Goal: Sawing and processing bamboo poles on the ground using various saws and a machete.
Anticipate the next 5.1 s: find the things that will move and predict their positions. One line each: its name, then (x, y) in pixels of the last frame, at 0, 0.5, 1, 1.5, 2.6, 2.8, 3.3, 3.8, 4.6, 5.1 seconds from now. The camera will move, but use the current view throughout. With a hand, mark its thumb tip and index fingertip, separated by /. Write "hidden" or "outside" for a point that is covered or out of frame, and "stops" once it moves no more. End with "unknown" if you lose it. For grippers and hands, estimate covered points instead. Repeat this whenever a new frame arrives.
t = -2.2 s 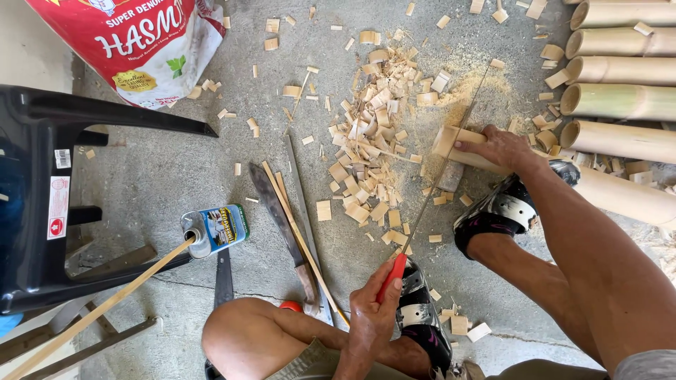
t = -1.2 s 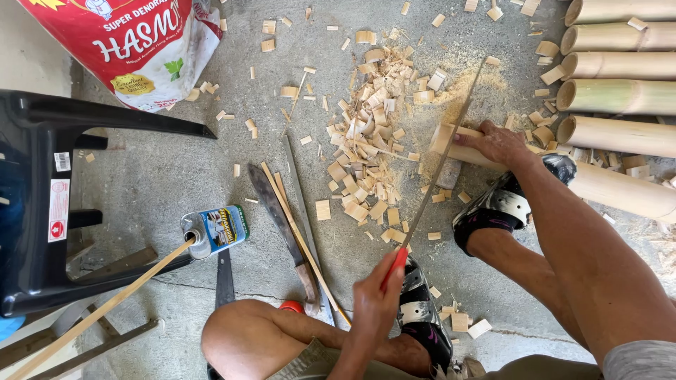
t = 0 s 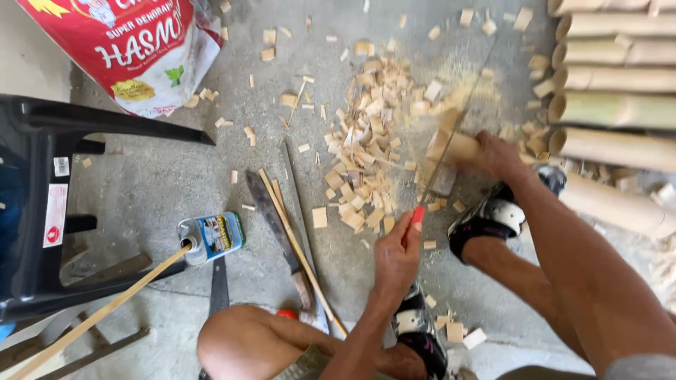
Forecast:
red-handled hand saw: (446, 150) (417, 201) (424, 189) (432, 173) (436, 169) (419, 213) (411, 229) (414, 223) (419, 220) (438, 177)
thick bamboo pole: (573, 193) (568, 194) (569, 193) (570, 197) (577, 207) (575, 205) (571, 205) (575, 204) (579, 209) (583, 208)
left hand: (416, 226)/(408, 212) (386, 282)/(381, 263) (398, 262)/(396, 245) (405, 244)/(403, 233) (412, 233)/(407, 221) (395, 289)/(393, 275) (386, 305)/(380, 287) (382, 301)/(377, 287) (387, 292)/(382, 278) (413, 240)/(407, 228)
right hand: (449, 164)/(473, 141) (462, 177)/(480, 149) (465, 179)/(480, 150) (465, 184)/(480, 154) (467, 187)/(482, 156) (464, 186)/(480, 159) (462, 188)/(478, 158) (465, 186)/(482, 158) (470, 177)/(486, 153) (470, 176)/(486, 152)

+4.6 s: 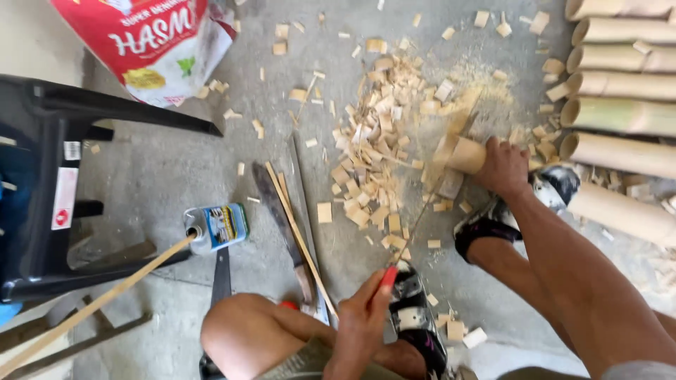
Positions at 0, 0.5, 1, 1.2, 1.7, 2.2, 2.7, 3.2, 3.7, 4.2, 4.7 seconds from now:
red-handled hand saw: (424, 209) (445, 165) (428, 194) (431, 193) (445, 164) (442, 166) (439, 173) (437, 180) (428, 194) (427, 199) (423, 208)
left hand: (389, 280)/(384, 267) (417, 229)/(411, 216) (398, 272)/(395, 258) (396, 264)/(392, 252) (421, 230)/(417, 216) (413, 221)/(408, 210) (415, 238)/(411, 223) (410, 250)/(406, 234) (397, 267)/(398, 252) (395, 278)/(391, 261) (388, 279)/(387, 263)

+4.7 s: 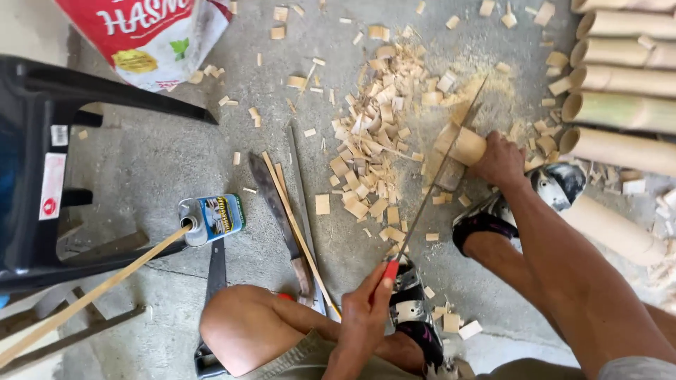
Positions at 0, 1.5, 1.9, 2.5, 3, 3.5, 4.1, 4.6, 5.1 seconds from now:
red-handled hand saw: (426, 201) (449, 148) (434, 189) (453, 147) (403, 157) (427, 174) (438, 180) (428, 194) (416, 220)
left hand: (388, 270)/(387, 254) (416, 214)/(418, 202) (398, 253)/(402, 246) (417, 231)/(415, 219) (367, 255)/(364, 235) (386, 267)/(378, 245) (397, 253)/(394, 237) (383, 269)/(377, 253) (375, 286)/(370, 268)
right hand: (468, 173)/(489, 144) (470, 174)/(495, 144) (472, 173)/(496, 143) (469, 169)/(496, 139) (464, 125)/(480, 124) (479, 178)/(501, 140) (486, 168)/(497, 140) stops

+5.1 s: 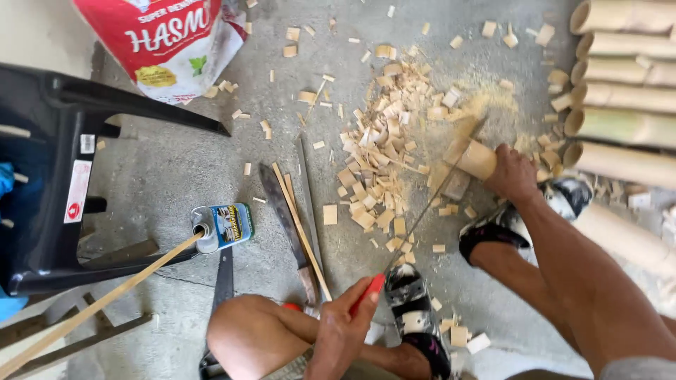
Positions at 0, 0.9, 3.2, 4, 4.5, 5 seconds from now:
red-handled hand saw: (417, 222) (430, 215) (283, 246) stops
thick bamboo pole: (590, 221) (590, 220) hidden outside outside (641, 192)
machete with wooden handle: (287, 223) (287, 223) (287, 223) (287, 223) (257, 299) (243, 354)
left hand: (378, 286)/(373, 270) (395, 286)/(388, 270) outside/(151, 376) (256, 321)/(246, 316) (298, 303)/(287, 300) (295, 316)/(278, 306)

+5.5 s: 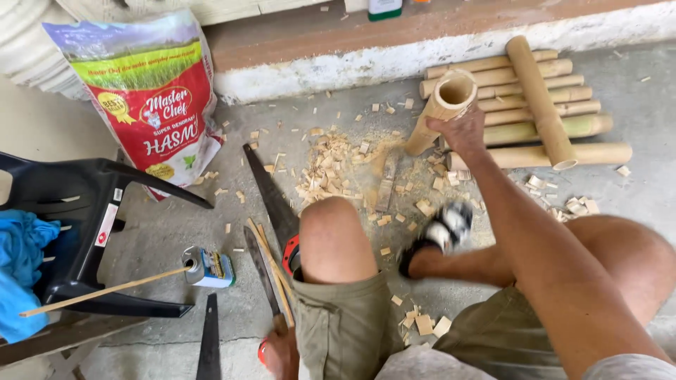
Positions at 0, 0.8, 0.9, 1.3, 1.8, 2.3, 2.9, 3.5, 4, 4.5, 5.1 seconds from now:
thick bamboo pole: (436, 118) (440, 119) (441, 120) (443, 129) (438, 137) (434, 134) (434, 138) (435, 136) (428, 142) (440, 136) (435, 142)
machete with wooden handle: (266, 283) (343, 168) (369, 164) (425, 121) (439, 120) (432, 119) (439, 122) (438, 120) (428, 135) (419, 144) (441, 129)
left hand: (291, 323)/(280, 331) (362, 210)/(357, 206) (380, 207)/(381, 210) (414, 188)/(418, 200) (421, 180)/(426, 193) (418, 184)/(425, 206) (423, 183)/(428, 204) (423, 187)/(425, 202) (418, 186)/(425, 213) (410, 184)/(423, 212) (427, 191)/(427, 204)
right hand: (426, 119)/(450, 95) (429, 131)/(445, 104) (434, 131)/(451, 102) (437, 140)/(455, 113) (433, 149)/(448, 126) (432, 151)/(447, 127) (435, 153)/(447, 130) stops

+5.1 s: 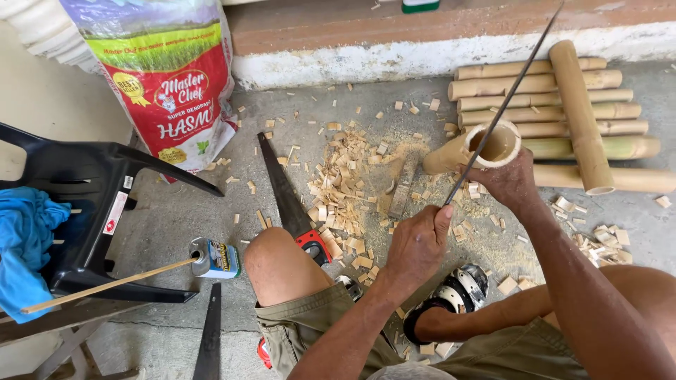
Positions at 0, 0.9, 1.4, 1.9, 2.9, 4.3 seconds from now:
thick bamboo pole: (462, 153) (462, 153) (480, 153) (492, 145) (490, 142) (475, 150)
machete with wooden handle: (478, 149) (467, 161) (464, 162) (463, 174) (445, 164) (472, 170)
left hand: (451, 211)/(449, 221) (448, 207)/(440, 228) (445, 209)/(454, 232) (440, 227)/(452, 248) (438, 227)/(447, 253) (438, 231)/(435, 244)
right hand: (458, 170)/(475, 144) (475, 56)/(486, 10) (475, 168)/(493, 137) (485, 161)/(508, 130) (490, 160)/(514, 131) (475, 165)/(499, 136)

